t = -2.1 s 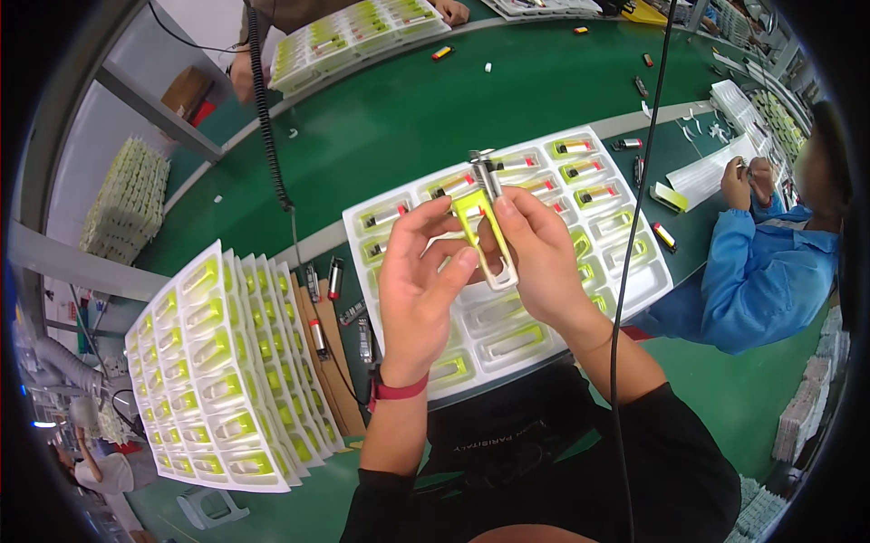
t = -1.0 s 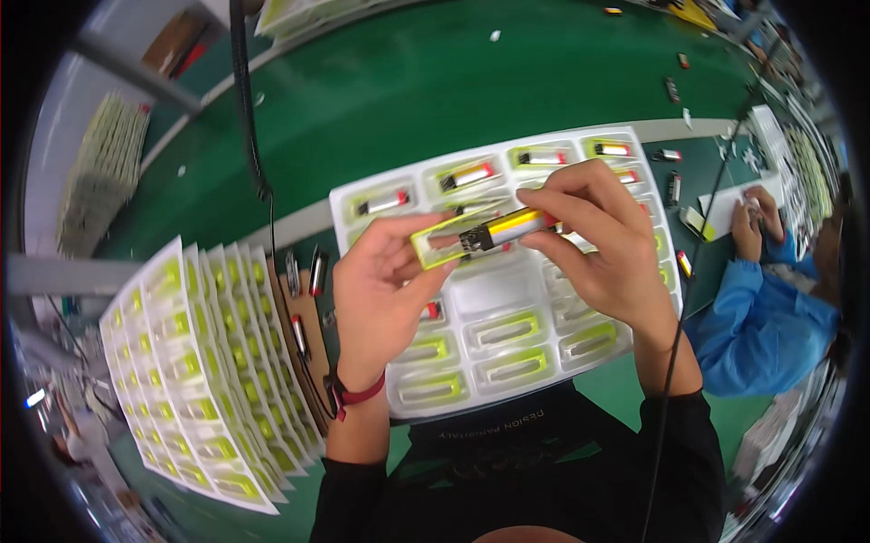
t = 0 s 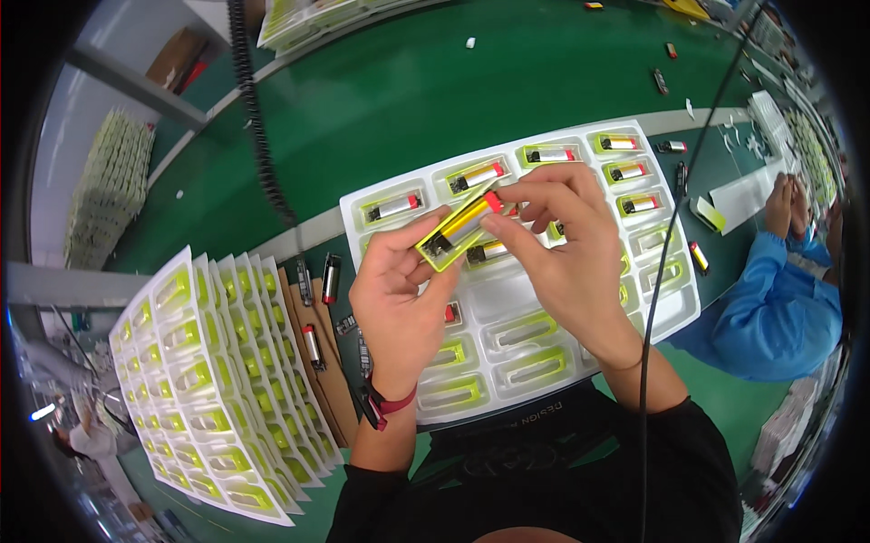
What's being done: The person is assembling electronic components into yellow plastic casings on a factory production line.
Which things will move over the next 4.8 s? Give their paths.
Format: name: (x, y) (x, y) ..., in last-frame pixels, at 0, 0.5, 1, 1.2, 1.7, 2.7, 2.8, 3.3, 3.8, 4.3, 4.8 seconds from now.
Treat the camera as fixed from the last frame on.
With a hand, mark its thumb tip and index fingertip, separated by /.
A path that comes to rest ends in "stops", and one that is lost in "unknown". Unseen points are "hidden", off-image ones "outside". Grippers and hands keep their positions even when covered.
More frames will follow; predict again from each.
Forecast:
yellow plastic casing: (459, 227) (468, 235) (493, 275) (489, 286) (490, 350) (491, 297) (490, 297) (500, 290) stops
battery module with red cap: (462, 224) (469, 237) hidden hidden hidden (490, 295) (488, 298) (499, 289) stops
battery module with red cap: (332, 278) (332, 278) (332, 278) (332, 278) (332, 278) (324, 266) (313, 263) (494, 275) (486, 264) (504, 274) (492, 276)
left hand: (458, 260)/(437, 220) (461, 269)/(444, 220) (479, 289)/(484, 258) (489, 301)/(490, 264) (480, 356)/(483, 328) (333, 268)/(321, 257) (320, 264)/(306, 246) (467, 290)/(454, 257) (447, 291)/(432, 245) (456, 305)/(449, 264) (435, 285)/(432, 255)
right hand: (493, 227)/(504, 198) (497, 234)/(498, 200) (532, 288)/(532, 269) (544, 305)/(545, 285) (517, 354)/(520, 331) (510, 314)/(509, 295) (502, 315)/(497, 288) (497, 303)/(494, 262) (501, 279)/(486, 249) (515, 289)/(500, 246) (544, 292)/(515, 254)

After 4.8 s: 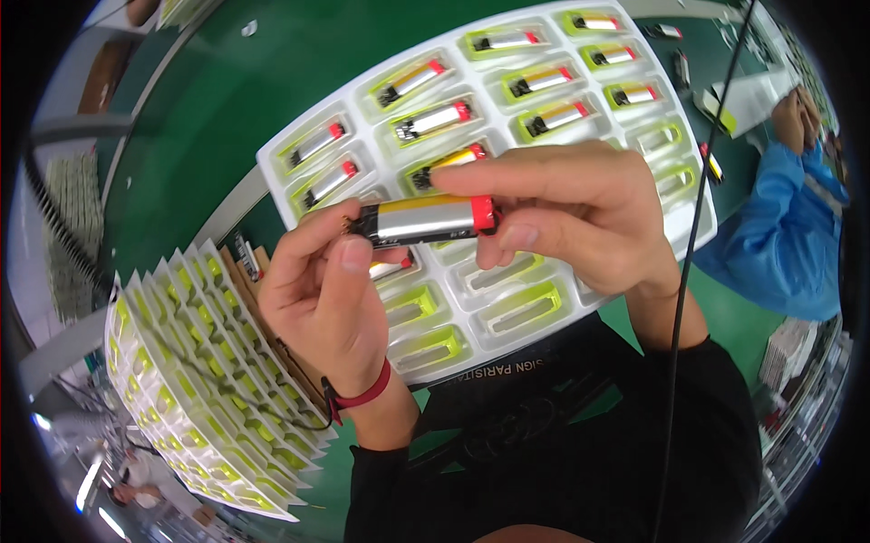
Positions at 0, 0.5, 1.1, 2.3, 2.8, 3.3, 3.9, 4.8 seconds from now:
battery module with red cap: (424, 220) (613, 166) (745, 115) (771, 166) (602, 153) (505, 109) (446, 134) (436, 204)
yellow plastic casing: hidden hidden (602, 178) (690, 224) stops
yellow plastic casing: (563, 170) (563, 170) (563, 170) (563, 170) (546, 196) (521, 234) (472, 242) (423, 203)
left hand: (349, 247)/(337, 208) (549, 182)/(525, 118) (576, 218)/(583, 173) (530, 191)/(534, 159) (558, 201)/(552, 174) (503, 266)/(514, 203) (492, 296)/(452, 175) (434, 225)/(368, 189)
right hand: (503, 236)/(453, 181) (651, 178)/(618, 124) (753, 145)/(732, 104) (770, 194)/(767, 153) (613, 180)/(617, 136) (535, 135)/(515, 108) (462, 182)/(442, 116) (476, 210)/(443, 175)

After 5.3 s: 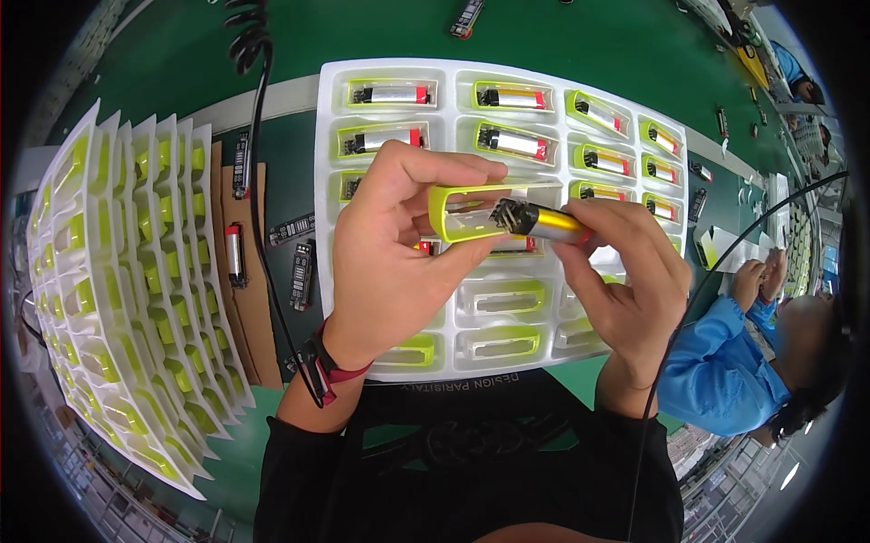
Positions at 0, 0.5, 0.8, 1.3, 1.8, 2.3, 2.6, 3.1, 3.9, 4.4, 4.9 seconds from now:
battery module with red cap: (544, 223) (496, 214) (489, 205) (463, 199) hidden hidden hidden (517, 275) (579, 255) (605, 246) (605, 246)
yellow plastic casing: (492, 213) (491, 216) (487, 210) (477, 208) (471, 219) (488, 293) (493, 249) (532, 290) (589, 263) (605, 247) (605, 247)
battery module with red cap: (466, 16) (466, 16) (466, 16) (466, 16) (466, 16) (466, 16) (466, 16) (466, 16) (466, 16) (269, 34) (575, 248)
left hand: (497, 237)/(473, 174) (499, 235)/(479, 182) (496, 234)/(464, 185) (462, 238)/(440, 162) (435, 226)/(446, 195) (474, 300)/(482, 261) (464, 249)/(493, 215) (483, 245)/(528, 164) (510, 257)/(542, 199) (266, 42)/(245, 36) (543, 275)/(553, 192)
right hand: (562, 250)/(575, 204) (542, 234)/(546, 185) (534, 216)/(560, 177) (512, 223)/(527, 176) (510, 256)/(531, 231) (526, 325)/(552, 303) (529, 283)/(549, 256) (570, 325)/(617, 315) (602, 276)/(625, 249) (612, 258)/(631, 225) (546, 295)/(584, 217)

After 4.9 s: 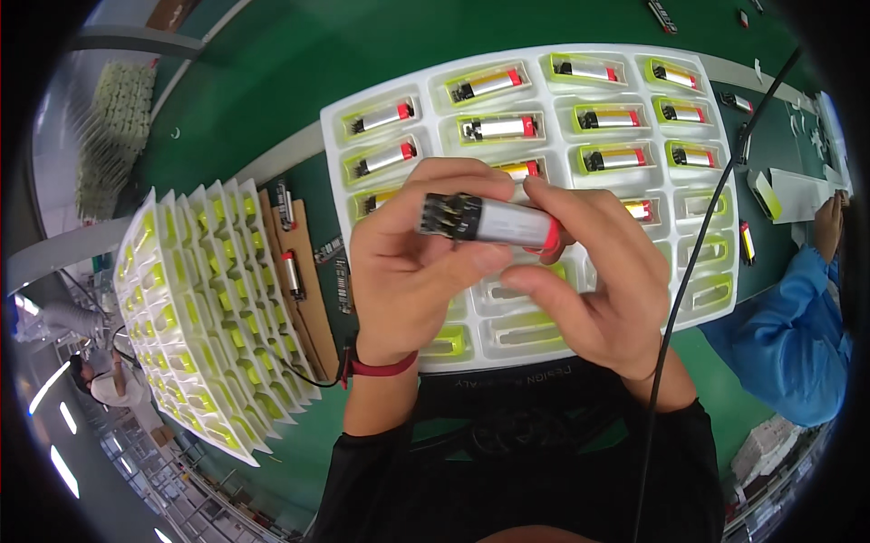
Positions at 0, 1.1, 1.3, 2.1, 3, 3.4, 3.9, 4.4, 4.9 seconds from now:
battery module with red cap: (489, 221) (606, 254) (692, 253) (748, 270) (510, 229) (484, 221) hidden hidden hidden
yellow plastic casing: (700, 205) (700, 205) (700, 205) (655, 200) (509, 226) (485, 215) (510, 277) (519, 276) (647, 211)
left hand: (497, 254)/(485, 170) (468, 233)/(470, 195) (617, 170)/(618, 138) (627, 239)/(650, 159) (492, 265)/(475, 207) (467, 257)/(438, 189) (476, 280)/(487, 243) (501, 285)/(515, 242) (492, 158)/(497, 100)
right hand: (521, 274)/(538, 186) (559, 313)/(559, 241) (624, 291)/(641, 237) (709, 286)/(751, 249) (551, 239)/(565, 181) (512, 217)/(547, 152) (535, 292)/(553, 256) (549, 300)/(575, 267) (672, 225)/(685, 200)

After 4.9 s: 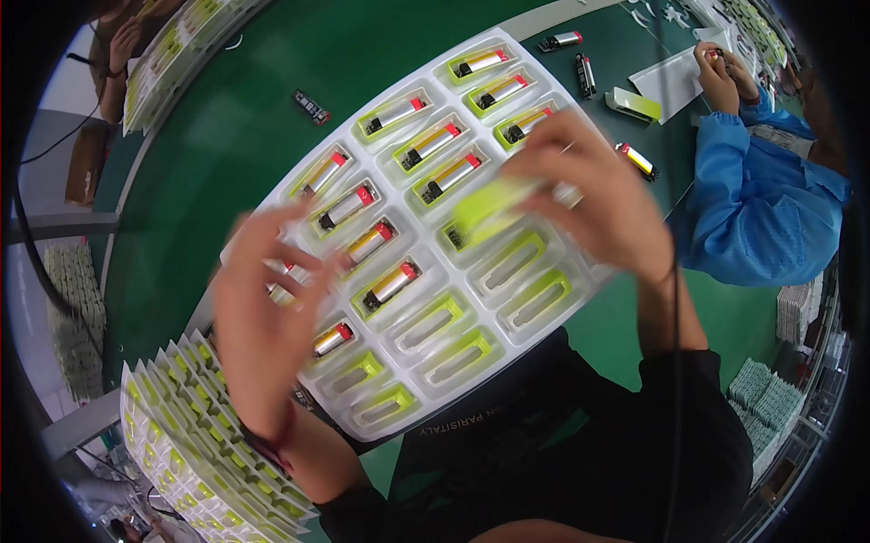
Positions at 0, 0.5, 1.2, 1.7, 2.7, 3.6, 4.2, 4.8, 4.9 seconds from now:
yellow plastic casing: (500, 206) (566, 161) stops
battery module with red cap: (311, 106) (297, 123) (333, 322) (347, 351) (352, 335) (320, 344) hidden hidden hidden
yellow plastic casing: (353, 376) (353, 376) hidden hidden (350, 325) (334, 333) (376, 324) (358, 317) (360, 320)
left hand: (328, 247)/(308, 199) (293, 106)/(273, 99) (333, 351)/(302, 304) (329, 374)/(308, 342) (337, 377)/(294, 347) (342, 369)/(291, 336) (359, 334)/(345, 309) (342, 339)/(332, 308) (343, 338)/(331, 306)
right hand: (528, 205)/(524, 175) (572, 178)/(564, 128) (372, 308)/(349, 273) (398, 338)/(373, 311) (384, 339)/(343, 317) (349, 323)/(336, 271) (402, 332)/(409, 302) (377, 335)/(375, 302) (382, 339)/(388, 304)

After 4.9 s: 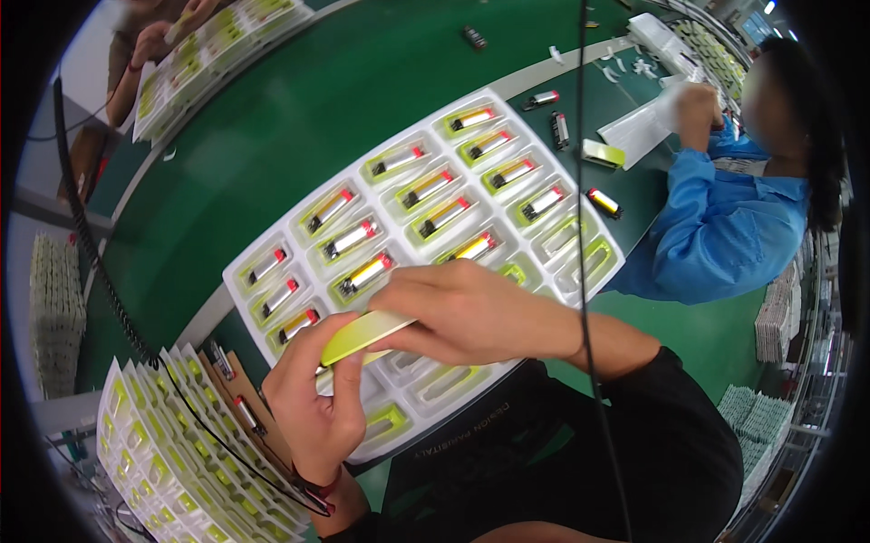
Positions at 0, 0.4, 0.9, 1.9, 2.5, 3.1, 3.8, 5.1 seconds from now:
battery module with red cap: hidden hidden (348, 402) hidden (359, 385) (359, 385) (359, 385) hidden
yellow plastic casing: (367, 335) (345, 346) (345, 401) (353, 387) (353, 387) (353, 387) (353, 387) hidden
battery module with red cap: (473, 37) (473, 37) (473, 37) (380, 324) (369, 306) (465, 332) (408, 237) (386, 322)
yellow plastic casing: (418, 350) (418, 350) (418, 350) (418, 350) (418, 350) (415, 343) (409, 334) (378, 323)
left hand: (352, 349)/(344, 319) (324, 371)/(310, 341) (337, 416)/(323, 409) (360, 363)/(327, 316) (347, 336)/(325, 307) (353, 353)/(340, 332) (409, 358)/(386, 337) (398, 338)/(365, 308)
right hand: (391, 347)/(396, 316) (381, 324)/(357, 290) (471, 36)/(496, 33) (390, 283)/(377, 308) (418, 286)/(379, 271) (435, 355)/(406, 326) (434, 268)/(424, 265) (421, 318)/(386, 286)

